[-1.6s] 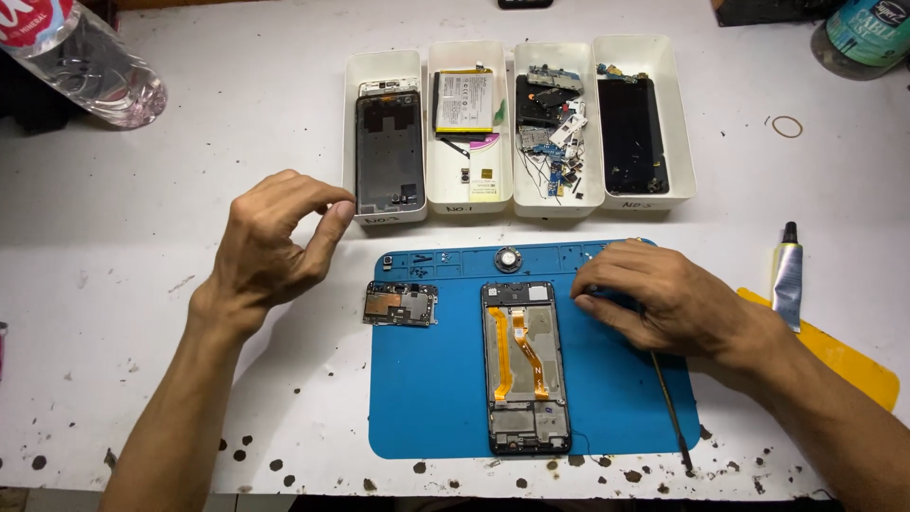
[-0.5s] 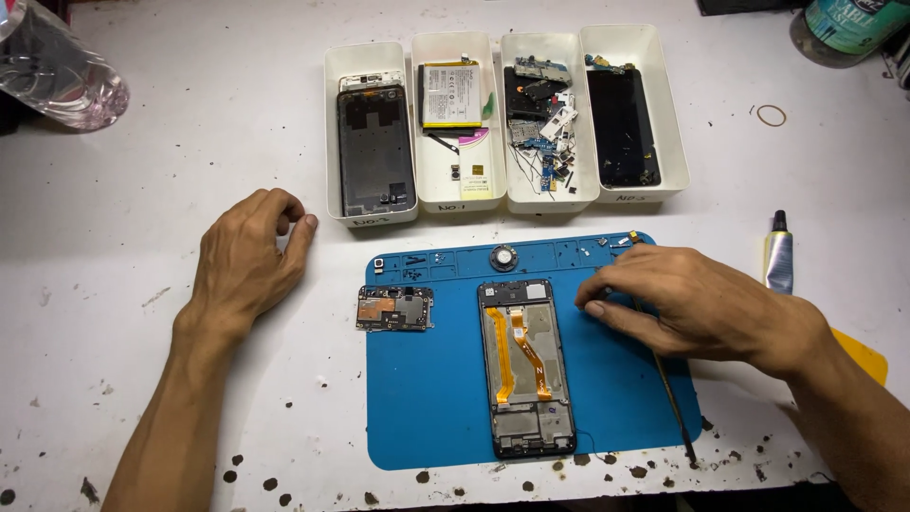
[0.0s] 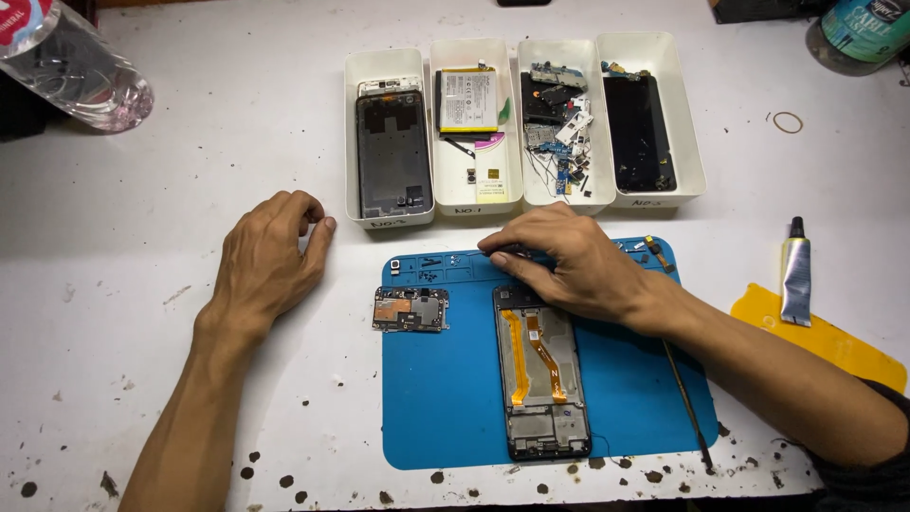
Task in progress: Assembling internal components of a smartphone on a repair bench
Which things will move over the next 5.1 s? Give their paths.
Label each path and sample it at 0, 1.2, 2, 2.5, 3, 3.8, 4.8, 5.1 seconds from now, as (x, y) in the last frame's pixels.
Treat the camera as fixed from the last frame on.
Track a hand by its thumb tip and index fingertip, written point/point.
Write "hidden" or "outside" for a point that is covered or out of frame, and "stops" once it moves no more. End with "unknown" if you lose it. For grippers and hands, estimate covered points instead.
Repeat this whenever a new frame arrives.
thin black-handled precision tool: (518, 252) (523, 243) (628, 258) (617, 269) (613, 265) (612, 267) (591, 266) (595, 263)
right hand: (499, 255)/(482, 247) (521, 249)/(498, 239) (628, 260)/(605, 251) (611, 280)/(592, 266) (603, 277)/(586, 263) (599, 279)/(585, 263) (579, 282)/(566, 268) (585, 277)/(571, 262)

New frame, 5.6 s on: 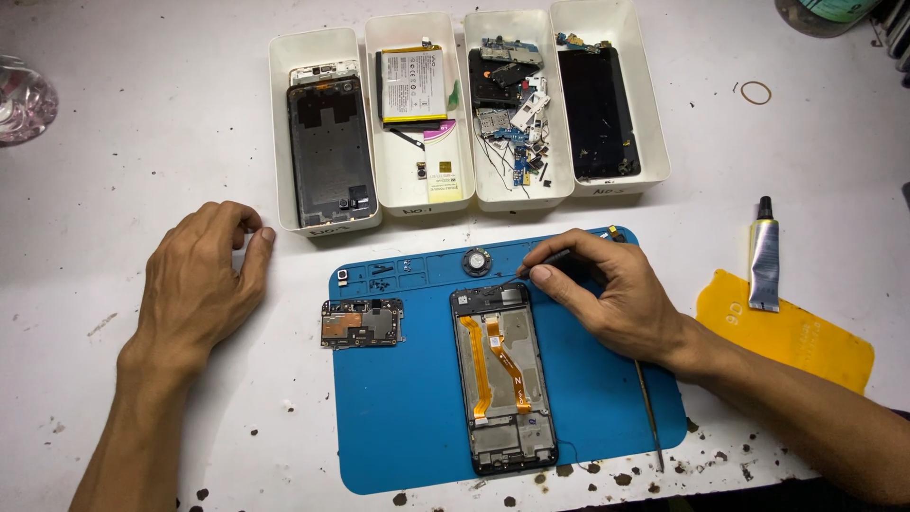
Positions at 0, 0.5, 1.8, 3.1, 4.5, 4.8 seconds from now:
thin black-handled precision tool: (549, 260) (534, 277) (529, 280) (522, 296) hidden hidden
right hand: (537, 275)/(523, 262) (520, 294)/(510, 279) (518, 299)/(507, 280) (513, 316)/(503, 295) (485, 311)/(470, 298) (487, 300)/(468, 291)

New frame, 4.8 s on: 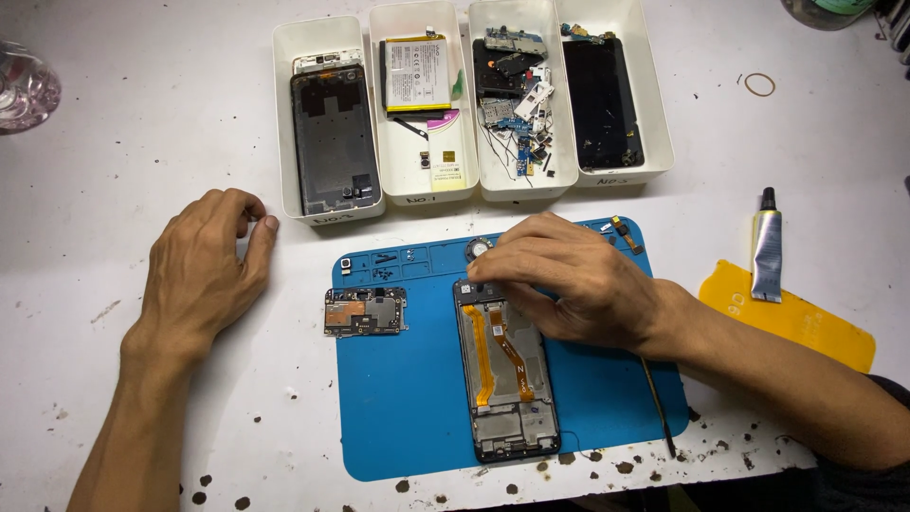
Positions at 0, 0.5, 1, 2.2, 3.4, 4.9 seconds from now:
right hand: (492, 285)/(474, 275) (481, 293)/(458, 284) (482, 295)/(458, 284) (477, 301)/(464, 287) (474, 302)/(469, 285) (477, 302)/(481, 284)

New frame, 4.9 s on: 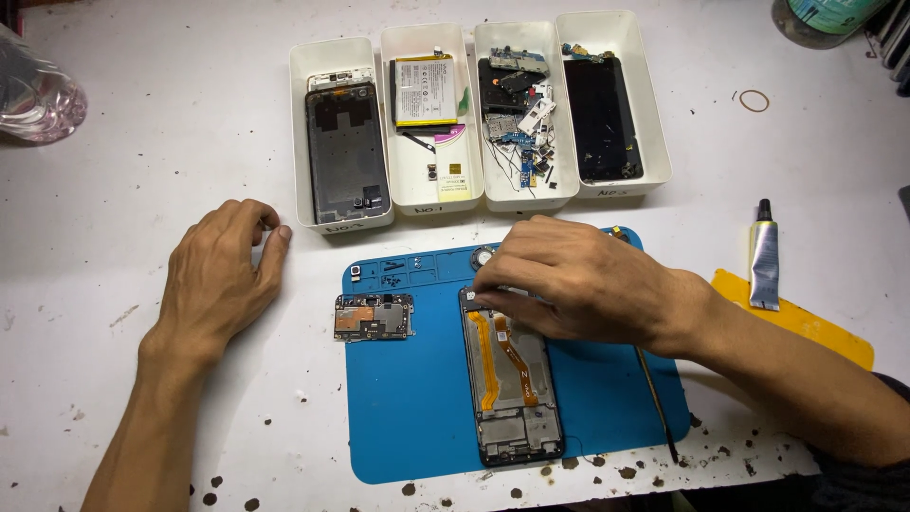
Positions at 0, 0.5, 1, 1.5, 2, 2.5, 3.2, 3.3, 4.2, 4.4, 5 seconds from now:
right hand: (483, 309)/(487, 291) (476, 310)/(485, 289) (473, 306)/(490, 291) (470, 303)/(485, 294) (474, 315)/(473, 302) (483, 310)/(481, 297) (487, 312)/(463, 291) (489, 307)/(463, 289) (479, 308)/(474, 294) (488, 309)/(465, 292) (477, 307)/(476, 293)

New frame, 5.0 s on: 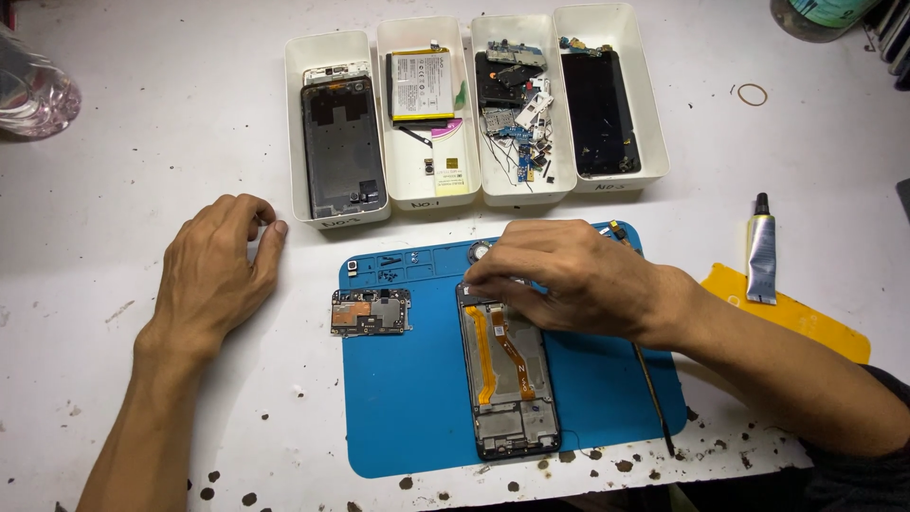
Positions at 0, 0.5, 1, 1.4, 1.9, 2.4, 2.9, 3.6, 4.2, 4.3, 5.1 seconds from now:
thin black-handled precision tool: hidden hidden hidden (501, 258) (565, 278) (555, 290) (562, 286) (559, 290) (551, 289) stops
left hand: (276, 229)/(269, 228) (276, 229)/(269, 228) (277, 229)/(270, 229) (275, 228)/(270, 228) (319, 242)/(315, 225) (488, 349)/(494, 300) (493, 360)/(493, 300) stops
right hand: (474, 301)/(472, 287) (495, 295)/(463, 281) (480, 301)/(470, 285) (505, 266)/(492, 248) (565, 289)/(563, 280) (561, 304)/(546, 286) (572, 299)/(560, 282) (572, 302)/(562, 289) (565, 303)/(552, 284) (574, 300)/(559, 283) (563, 301)/(547, 282)

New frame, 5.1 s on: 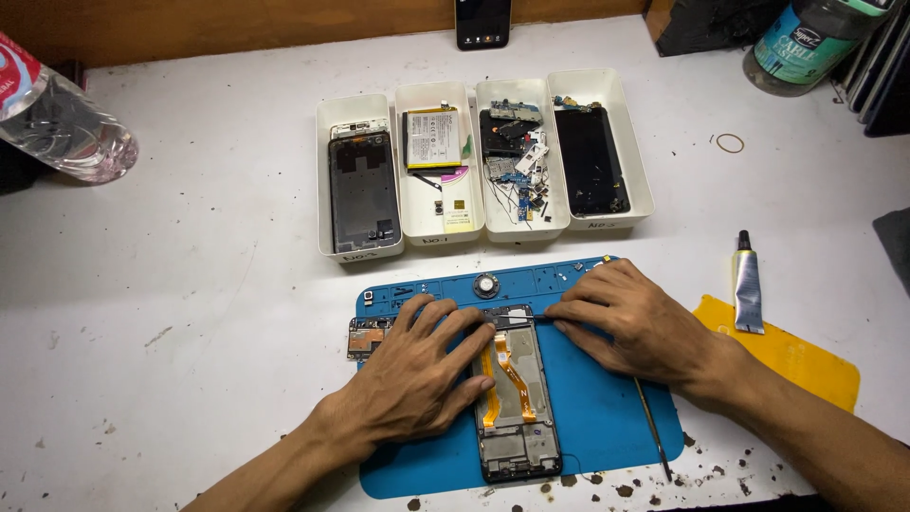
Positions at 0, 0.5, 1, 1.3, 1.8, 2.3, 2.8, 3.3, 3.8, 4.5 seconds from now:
right hand: (560, 331)/(544, 312) (568, 330)/(554, 313) (556, 341)/(545, 327) (549, 340)/(542, 326) (553, 348)/(549, 330) (544, 337)/(541, 326) (555, 350)/(550, 329) (551, 338)/(547, 325) stops

